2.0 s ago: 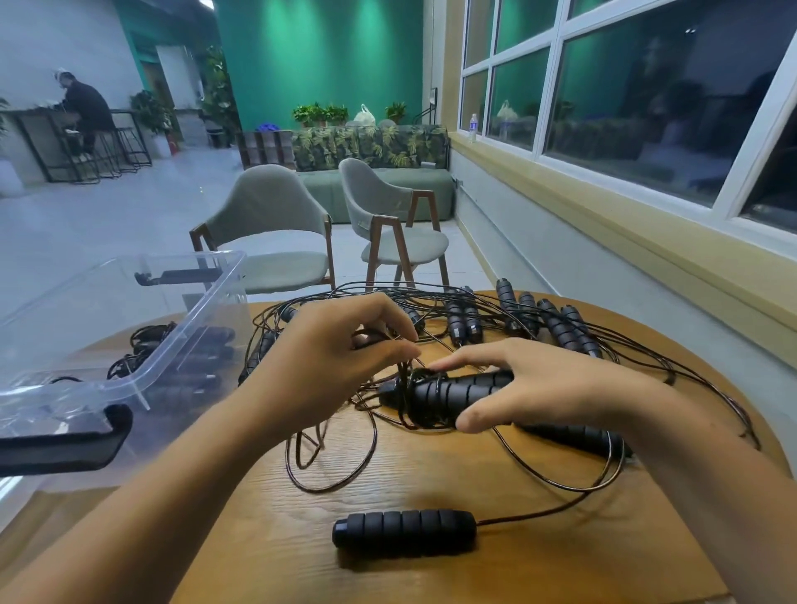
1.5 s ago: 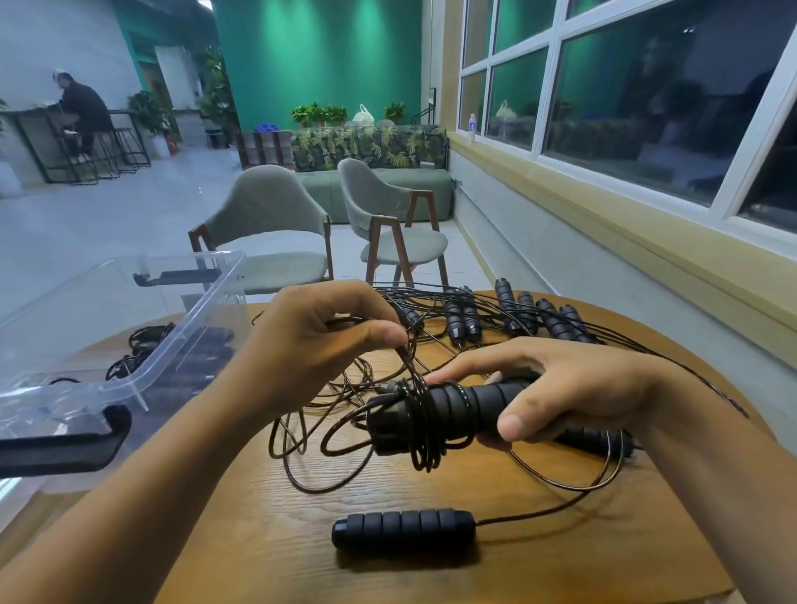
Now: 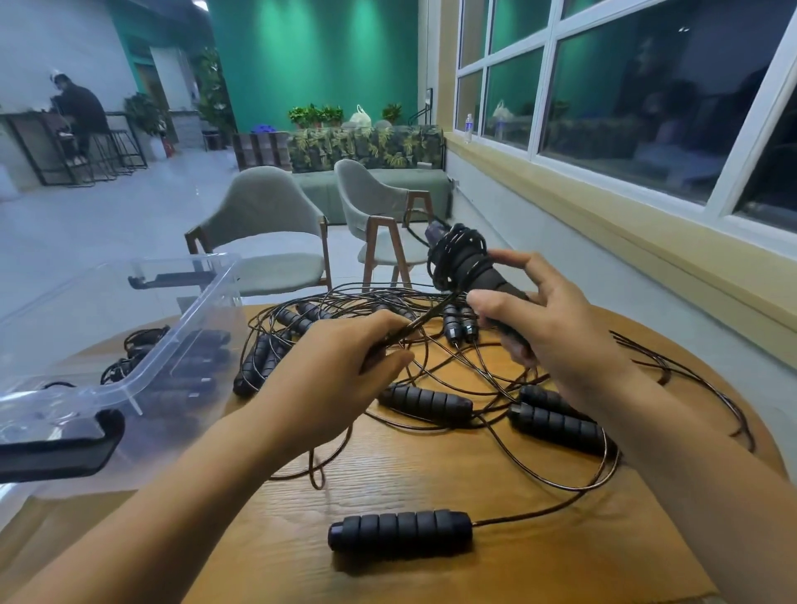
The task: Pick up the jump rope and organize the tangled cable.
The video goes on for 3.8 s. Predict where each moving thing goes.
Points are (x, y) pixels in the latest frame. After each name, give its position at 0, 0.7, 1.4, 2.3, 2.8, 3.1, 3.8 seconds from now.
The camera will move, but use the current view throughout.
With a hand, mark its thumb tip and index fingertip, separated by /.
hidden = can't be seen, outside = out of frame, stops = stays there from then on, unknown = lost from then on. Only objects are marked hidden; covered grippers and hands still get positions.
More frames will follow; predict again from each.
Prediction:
black jump rope with foam handles: (471, 270) (426, 420) (462, 268) (440, 368) (424, 439) (415, 380) (415, 301)
left hand: (410, 354)/(419, 326) (403, 355)/(406, 344) (418, 355)/(429, 342) (410, 376)/(413, 364) (416, 379)/(405, 384) (375, 335)/(373, 336) (386, 352)/(411, 329)
right hand: (475, 297)/(487, 248) (472, 444)/(415, 388) (495, 297)/(459, 273) (434, 404)/(436, 349) (476, 472)/(434, 407) (465, 417)/(416, 392) (445, 320)/(414, 310)

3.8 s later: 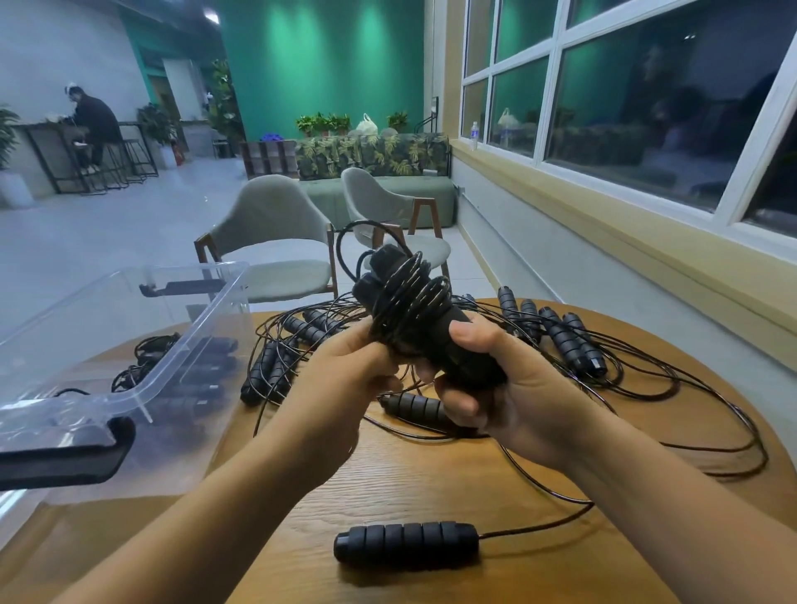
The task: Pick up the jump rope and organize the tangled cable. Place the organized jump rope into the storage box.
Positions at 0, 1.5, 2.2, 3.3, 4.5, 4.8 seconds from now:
black jump rope with foam handles: (421, 311) (84, 344) (112, 376) (112, 395) (99, 392) (100, 393)
left hand: (392, 362)/(417, 339) (53, 300)/(75, 289) (100, 426)/(124, 400) (84, 432)/(127, 398) (103, 405)/(109, 390) (109, 413)/(88, 410)
right hand: (451, 331)/(420, 321) (90, 316)/(139, 332) (113, 380)/(148, 391) (150, 410)/(163, 407) (128, 421)/(147, 412) (124, 415)/(140, 410)

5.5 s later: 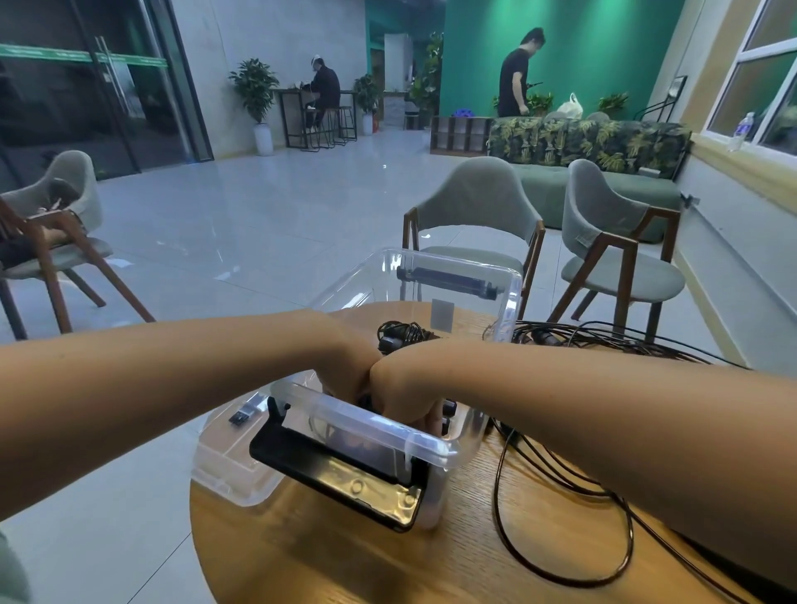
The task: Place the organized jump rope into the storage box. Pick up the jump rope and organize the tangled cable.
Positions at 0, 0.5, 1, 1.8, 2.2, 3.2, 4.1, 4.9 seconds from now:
black jump rope with foam handles: (369, 401) (381, 390) (421, 427) hidden hidden hidden hidden hidden
black jump rope with foam handles: (747, 560) (747, 560) (747, 560) (747, 560) outside outside outside outside
left hand: (361, 400)/(361, 399) (361, 397)/(343, 389) (528, 362)/(525, 350) outside (764, 584)/outside outside outside outside
right hand: (385, 426)/(399, 420) (388, 417)/(424, 413) (518, 355)/(526, 356) outside outside outside outside outside

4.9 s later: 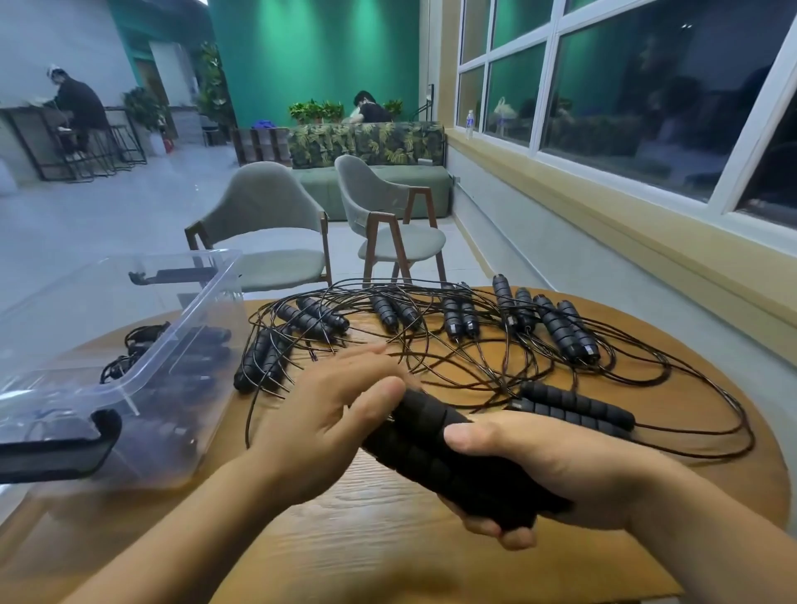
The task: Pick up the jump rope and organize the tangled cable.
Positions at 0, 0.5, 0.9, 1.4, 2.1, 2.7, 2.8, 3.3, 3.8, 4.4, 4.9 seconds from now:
black jump rope with foam handles: (446, 455) (465, 426) (447, 423) (440, 393) (465, 398) (462, 471) (458, 466) (446, 469) (461, 403) (467, 410) (463, 405)
left hand: (399, 375)/(411, 406) (380, 326)/(398, 383) (362, 312)/(390, 373) (383, 352)/(406, 408) (445, 424)/(424, 433) (454, 452)/(414, 453) (449, 443)/(414, 448) (436, 399)/(419, 421) (378, 332)/(432, 337) (402, 362)/(409, 425) (427, 407)/(409, 423)
right hand: (438, 434)/(418, 463) (460, 384)/(411, 438) (457, 386)/(392, 407) (452, 387)/(420, 383) (454, 428)/(454, 374) (468, 498)/(434, 429) (460, 491)/(428, 390) (460, 485)/(415, 417) (488, 403)/(448, 356) (478, 392)/(444, 359) (460, 415)/(440, 381)

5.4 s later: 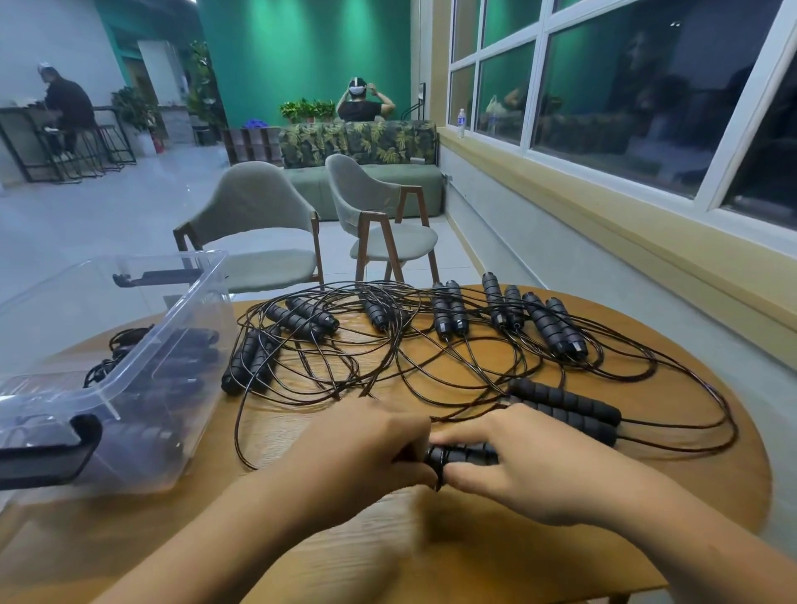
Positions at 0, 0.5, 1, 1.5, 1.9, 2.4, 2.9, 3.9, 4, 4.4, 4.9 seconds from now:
black jump rope with foam handles: (458, 457) (430, 508) (432, 436) (452, 372) (461, 360) (458, 454) (421, 499) (476, 334) (473, 341) (459, 409) (437, 504)
left hand: (441, 474)/(417, 455) (442, 461)/(415, 442) (419, 411)/(425, 424) (435, 400)/(436, 420) (435, 403)/(437, 403) (466, 499)/(421, 458) (453, 416)/(415, 436) (432, 389)/(422, 410) (431, 386)/(420, 405) (435, 415)/(421, 413) (443, 453)/(426, 439)
right hand: (438, 467)/(408, 437) (442, 516)/(424, 516) (456, 423)/(438, 404) (471, 373)/(467, 334) (465, 382)/(468, 343) (441, 479)/(439, 444) (441, 496)/(414, 467) (487, 354)/(489, 334) (480, 364)/(486, 341) (454, 427)/(464, 413) (466, 502)/(461, 489)

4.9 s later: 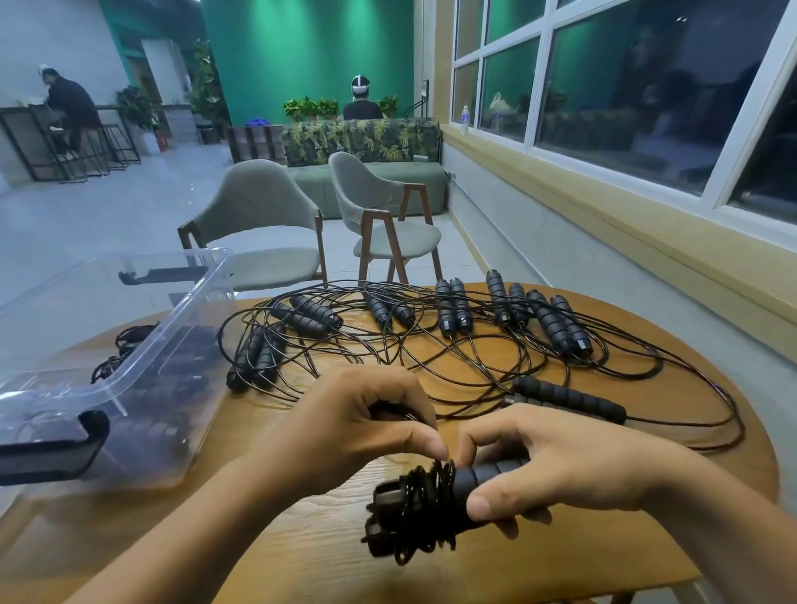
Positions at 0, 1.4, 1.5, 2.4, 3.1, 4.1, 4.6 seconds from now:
black jump rope with foam handles: (441, 501) (473, 337) (474, 338) (478, 471) (461, 470) (498, 345) (538, 310)
left hand: (447, 450)/(430, 436) (424, 396)/(417, 390) (418, 391)/(414, 387) (452, 440)/(444, 426) (434, 393)/(432, 406) (410, 371)/(433, 377) (398, 372)/(413, 363)
right hand: (470, 499)/(465, 486) (493, 340)/(492, 295) (490, 341)/(490, 296) (489, 455)/(455, 425) (492, 450)/(425, 447) (509, 334)/(446, 329) (540, 305)/(479, 302)

